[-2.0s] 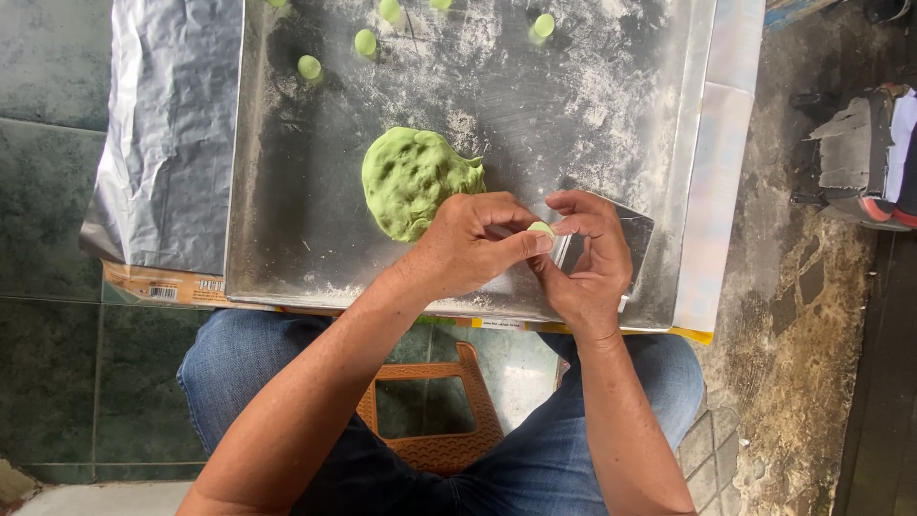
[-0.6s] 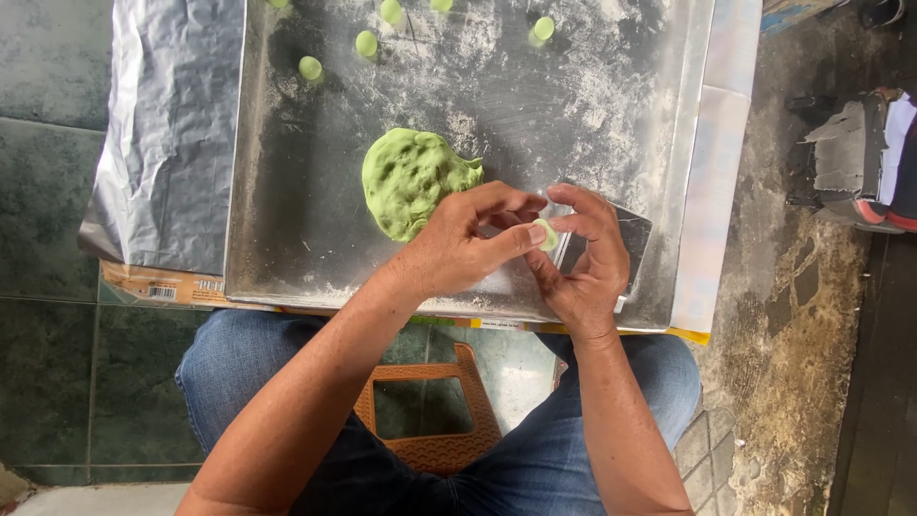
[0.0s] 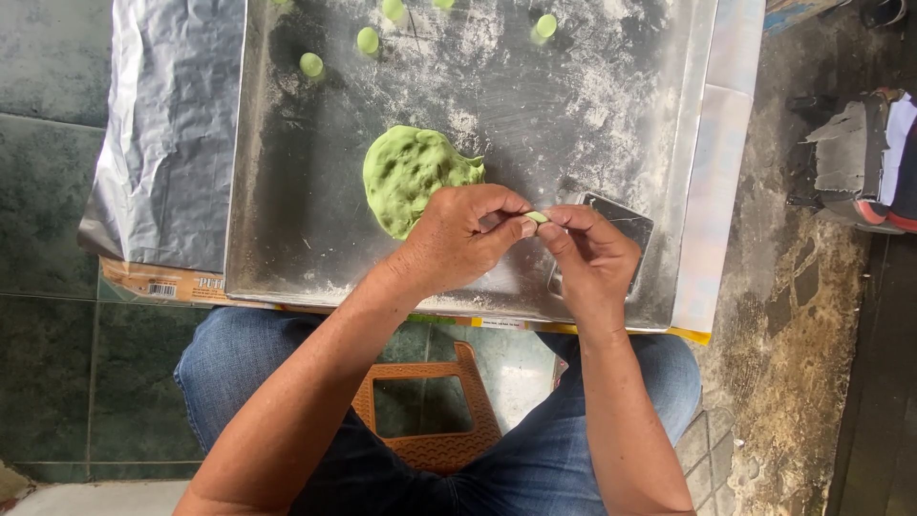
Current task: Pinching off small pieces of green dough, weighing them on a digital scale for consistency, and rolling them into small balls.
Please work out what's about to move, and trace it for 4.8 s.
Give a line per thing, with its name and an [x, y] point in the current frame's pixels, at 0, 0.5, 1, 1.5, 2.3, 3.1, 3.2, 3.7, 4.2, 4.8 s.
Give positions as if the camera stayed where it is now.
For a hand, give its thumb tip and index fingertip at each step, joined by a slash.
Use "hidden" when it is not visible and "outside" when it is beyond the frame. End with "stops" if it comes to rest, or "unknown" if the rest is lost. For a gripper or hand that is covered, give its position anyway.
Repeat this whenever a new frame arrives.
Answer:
left hand: [524, 225]/[530, 221] [531, 215]/[540, 208] [530, 216]/[550, 207] [539, 224]/[558, 183] [521, 210]/[548, 208] [522, 219]/[539, 217] [520, 213]/[548, 202] [522, 217]/[553, 194] [521, 212]/[549, 191] [516, 215]/[533, 210]
right hand: [541, 230]/[549, 223] [548, 226]/[557, 214] [550, 224]/[551, 225] [559, 222]/[552, 222] [549, 225]/[545, 220] [542, 226]/[540, 224] [547, 225]/[545, 224] [544, 227]/[544, 221] [545, 228]/[546, 221] [552, 225]/[541, 217]

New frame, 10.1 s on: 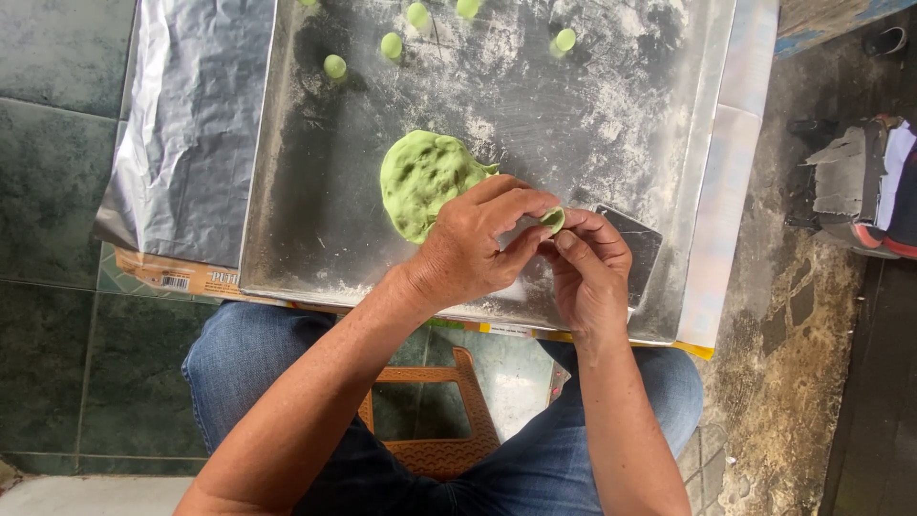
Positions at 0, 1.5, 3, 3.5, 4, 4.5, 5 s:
small green dough ball: [553, 221] [561, 232] [555, 244] [560, 241] [557, 232] [555, 232] [569, 229]
left hand: [547, 228]/[555, 204] [545, 231]/[551, 232] [549, 233]/[550, 235] [550, 234]/[556, 232] [545, 232]/[552, 235] [542, 223]/[549, 226] [539, 222]/[545, 217]
right hand: [560, 236]/[562, 221] [559, 243]/[574, 230] [572, 239]/[563, 226] [578, 232]/[562, 223] [561, 243]/[563, 227] [551, 245]/[570, 234] [583, 238]/[573, 220]

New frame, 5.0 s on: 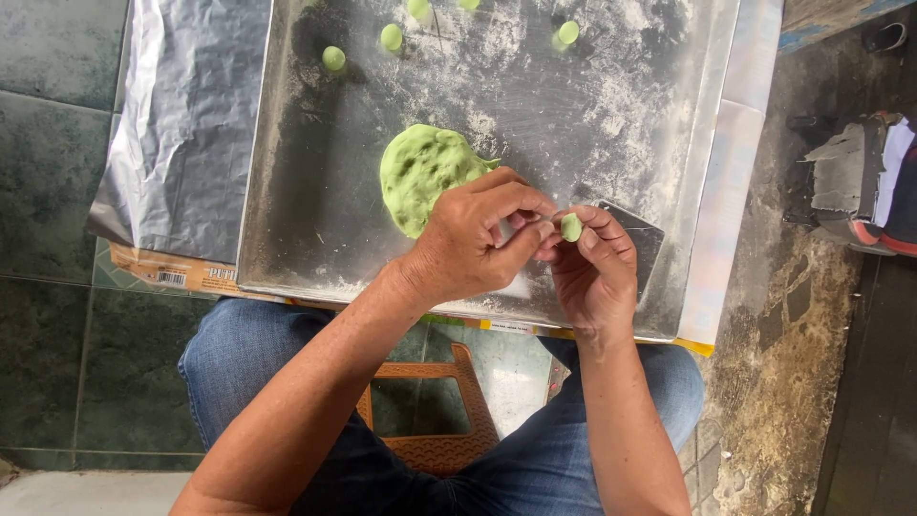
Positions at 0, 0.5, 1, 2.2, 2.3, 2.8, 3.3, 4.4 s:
small green dough ball: [570, 226] [530, 240] hidden hidden hidden hidden hidden hidden
left hand: [541, 220]/[548, 215] [512, 162]/[534, 138] [519, 239]/[584, 165] [490, 186]/[573, 160] [494, 190]/[595, 165] [496, 186]/[570, 170] [511, 178]/[608, 163] [497, 355]/[555, 204]
right hand: [584, 236]/[575, 217] [541, 241]/[545, 235] [559, 312]/[599, 203] [502, 374]/[530, 210] [515, 348]/[565, 197] [447, 425]/[475, 248] [496, 359]/[544, 219] [461, 411]/[503, 247]

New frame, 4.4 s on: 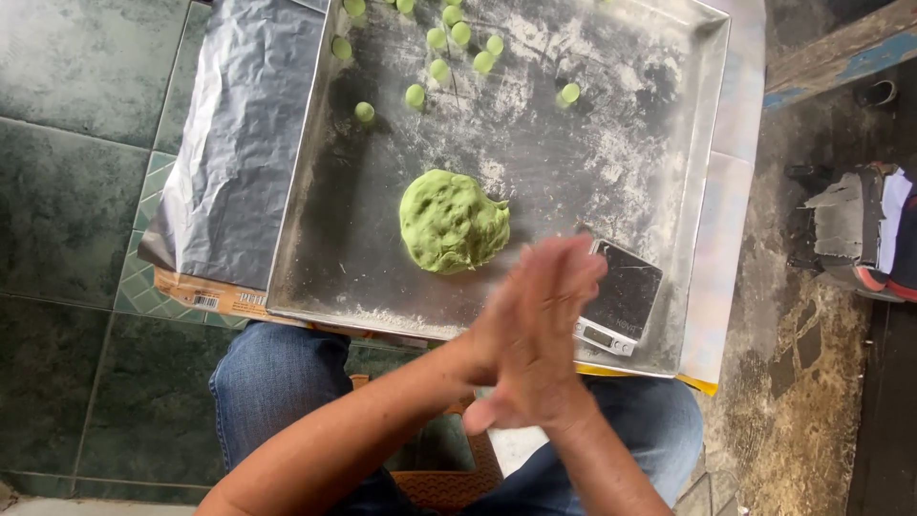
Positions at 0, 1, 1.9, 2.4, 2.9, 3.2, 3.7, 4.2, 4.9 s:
small green dough ball: hidden hidden hidden hidden hidden hidden [521, 254] [578, 210] [497, 64]
left hand: [502, 378]/[553, 246] [484, 215]/[560, 199] [491, 214]/[563, 205] [493, 241]/[597, 225] [486, 229]/[576, 220] [441, 391]/[469, 271] [461, 198]/[521, 195] [595, 310]/[605, 261] [537, 309]/[540, 315]
right hand: [468, 432]/[507, 282] [466, 407]/[487, 287] [450, 443]/[457, 307] [522, 356]/[569, 237] [469, 406]/[505, 253] [484, 365]/[525, 242] [543, 270]/[561, 232] [580, 216]/[593, 203] [508, 50]/[500, 31]

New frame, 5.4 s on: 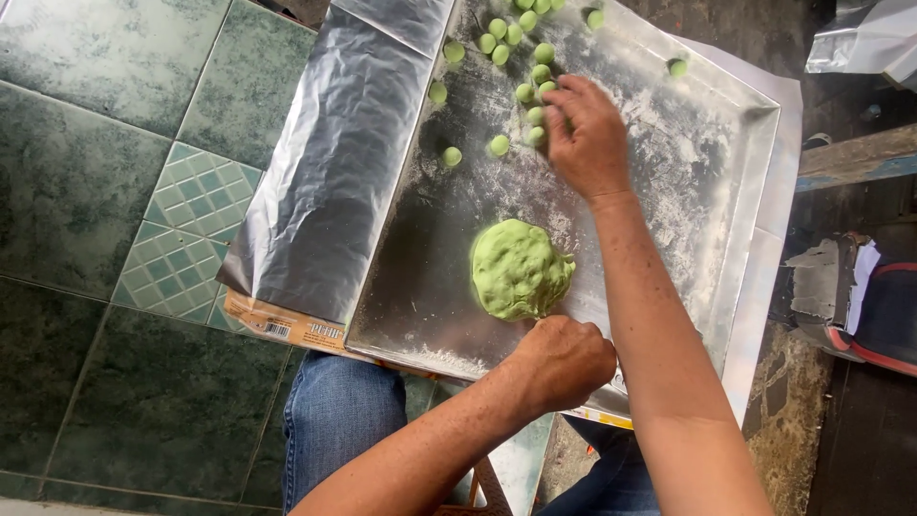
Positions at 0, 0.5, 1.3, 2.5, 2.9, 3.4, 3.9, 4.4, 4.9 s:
small green dough ball: [633, 153] [633, 153] [633, 153] [633, 153] [636, 143] [618, 130] [597, 115] [572, 98] hidden
small green dough ball: [536, 136] [539, 124] [593, 93] [593, 93] [593, 93] [593, 93] [561, 79] [558, 85] hidden
left hand: [574, 358]/[581, 371] [578, 360]/[584, 371] [592, 379]/[596, 372] [583, 372]/[592, 364] [582, 373]/[594, 364] [579, 377]/[587, 365] [575, 367]/[587, 376] stops
right hand: [549, 107]/[547, 94] [536, 135]/[541, 97] [672, 182]/[669, 176] [628, 166]/[624, 164] [637, 158]/[637, 154] [622, 136]/[626, 122] [521, 92]/[556, 65] [555, 111]/[565, 80] [521, 90]/[540, 66]

